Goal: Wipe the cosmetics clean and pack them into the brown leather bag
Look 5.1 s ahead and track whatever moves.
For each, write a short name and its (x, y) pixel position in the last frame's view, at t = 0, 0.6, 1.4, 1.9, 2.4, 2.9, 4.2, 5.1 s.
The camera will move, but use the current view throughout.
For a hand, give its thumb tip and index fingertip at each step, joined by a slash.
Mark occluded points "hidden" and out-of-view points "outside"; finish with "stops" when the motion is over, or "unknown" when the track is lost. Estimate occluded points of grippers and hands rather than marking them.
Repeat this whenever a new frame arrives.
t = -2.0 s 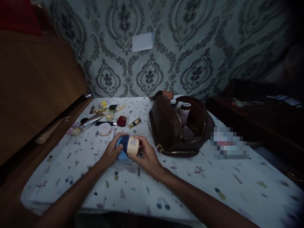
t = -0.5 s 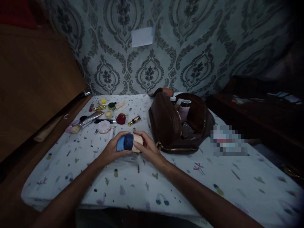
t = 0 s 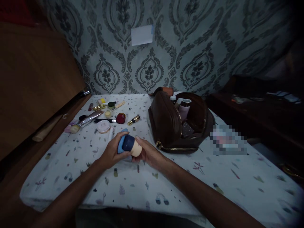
cream jar with navy lid: (132, 146) (130, 144) (133, 142) (132, 144) (139, 142) (207, 105) hidden hidden
blue wiping cloth: (122, 142) (122, 135) (123, 136) (125, 139) (124, 149) (183, 146) (185, 156) (185, 156)
left hand: (131, 151)/(129, 134) (126, 143)/(125, 130) (126, 144)/(130, 134) (133, 156)/(131, 136) (140, 151)/(137, 143) (199, 148)/(192, 134) (185, 153)/(192, 145) (191, 154)/(194, 150)
right hand: (135, 135)/(129, 144) (132, 145)/(129, 139) (131, 143)/(135, 136) (132, 143)/(130, 138) (138, 155)/(137, 131) (205, 113)/(210, 87) (191, 134)/(186, 130) (189, 135)/(186, 135)

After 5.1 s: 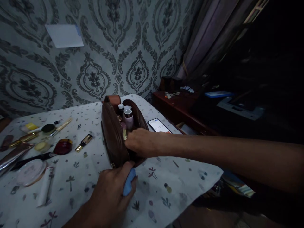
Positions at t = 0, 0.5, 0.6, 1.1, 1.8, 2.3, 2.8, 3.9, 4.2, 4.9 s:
blue wiping cloth: (129, 182) (129, 182) (130, 182) (129, 181) (129, 176) (134, 174) (130, 179) (117, 174) (116, 176) (105, 185)
left hand: (134, 177)/(137, 169) (127, 178)/(134, 163) (127, 178)/(134, 163) (127, 177)/(133, 164) (121, 179)/(130, 155) (128, 177)/(133, 154) (125, 173)/(132, 159) (111, 174)/(127, 153) (107, 174)/(126, 154) (107, 182)/(112, 166)
right hand: (133, 150)/(131, 149) (137, 153)/(132, 144) (135, 155)/(132, 146) (132, 155)/(131, 147) (150, 147)/(144, 147) (146, 148)/(148, 152) (148, 145)/(148, 152) (149, 156)/(136, 156) (140, 165)/(124, 151) (126, 130)/(118, 123)

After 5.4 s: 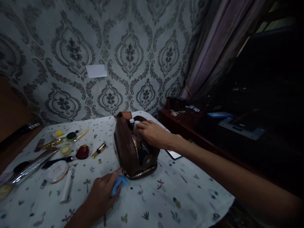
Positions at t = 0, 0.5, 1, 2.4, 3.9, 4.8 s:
blue wiping cloth: (119, 184) (104, 160) (99, 160) (85, 176) (84, 179) (83, 178)
slim bottle with gold cap: (99, 150) (99, 150) (102, 152) (98, 173) (98, 176) (92, 178)
left hand: (120, 183)/(124, 170) (102, 160)/(104, 155) (94, 162)/(99, 156) (92, 168)/(95, 168) (89, 165)/(88, 174) (88, 164)/(88, 172)
right hand: (141, 136)/(140, 135) (120, 175)/(112, 175) (106, 169)/(103, 154) (96, 177)/(96, 172) (96, 183)/(100, 167) (93, 177)/(95, 182)

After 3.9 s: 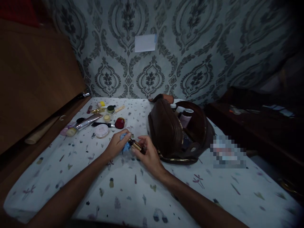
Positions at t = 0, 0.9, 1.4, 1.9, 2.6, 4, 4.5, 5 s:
blue wiping cloth: (125, 142) (124, 142) (124, 139) (126, 141) (129, 144) hidden (135, 153) (142, 155)
slim bottle with gold cap: (136, 145) (132, 145) (133, 140) (134, 138) (132, 141) (150, 154) (159, 161) (170, 161)
right hand: (133, 150)/(137, 139) (134, 144)/(133, 149) (135, 145)/(135, 144) (137, 142)/(134, 144) (136, 142)/(132, 150) (133, 155)/(139, 149) (145, 161)/(152, 157) (147, 161)/(155, 157)

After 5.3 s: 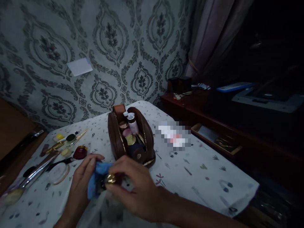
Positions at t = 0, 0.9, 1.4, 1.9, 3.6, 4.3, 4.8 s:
blue wiping cloth: (97, 178) (121, 176) (116, 171) (114, 164) (113, 168) (88, 189) (65, 162)
slim bottle with gold cap: (109, 181) (137, 140) (128, 135) (127, 140) hidden hidden hidden
left hand: (97, 158)/(102, 161) (120, 179)/(133, 164) (113, 172)/(127, 160) (116, 165)/(124, 155) (119, 168)/(127, 153) (87, 180)/(90, 172) (60, 155)/(63, 151)
right hand: (108, 185)/(109, 181) (140, 140)/(138, 136) (130, 136)/(126, 135) (128, 141)/(127, 142) (145, 173)/(134, 167) (128, 180)/(113, 180) (87, 196)/(82, 199)

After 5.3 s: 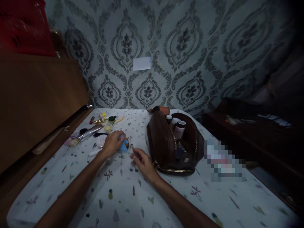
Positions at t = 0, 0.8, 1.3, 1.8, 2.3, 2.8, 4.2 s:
blue wiping cloth: (123, 144) (125, 157) (125, 150) (130, 155) (127, 152) (126, 150) (126, 145)
red jar with gold rim: (127, 145) (132, 159) (133, 161) (136, 160) (132, 162) (127, 160) (130, 156)
left hand: (125, 136)/(125, 137) (132, 148)/(127, 153) (126, 142)/(125, 137) (134, 154)/(133, 155) (131, 149)/(128, 154) (125, 140)/(126, 147) (122, 139)/(126, 142)
right hand: (132, 156)/(131, 150) (125, 167)/(127, 156) (127, 166)/(127, 153) (130, 163)/(131, 155) (126, 167)/(129, 159) (123, 169)/(127, 155) (131, 156)/(132, 150)

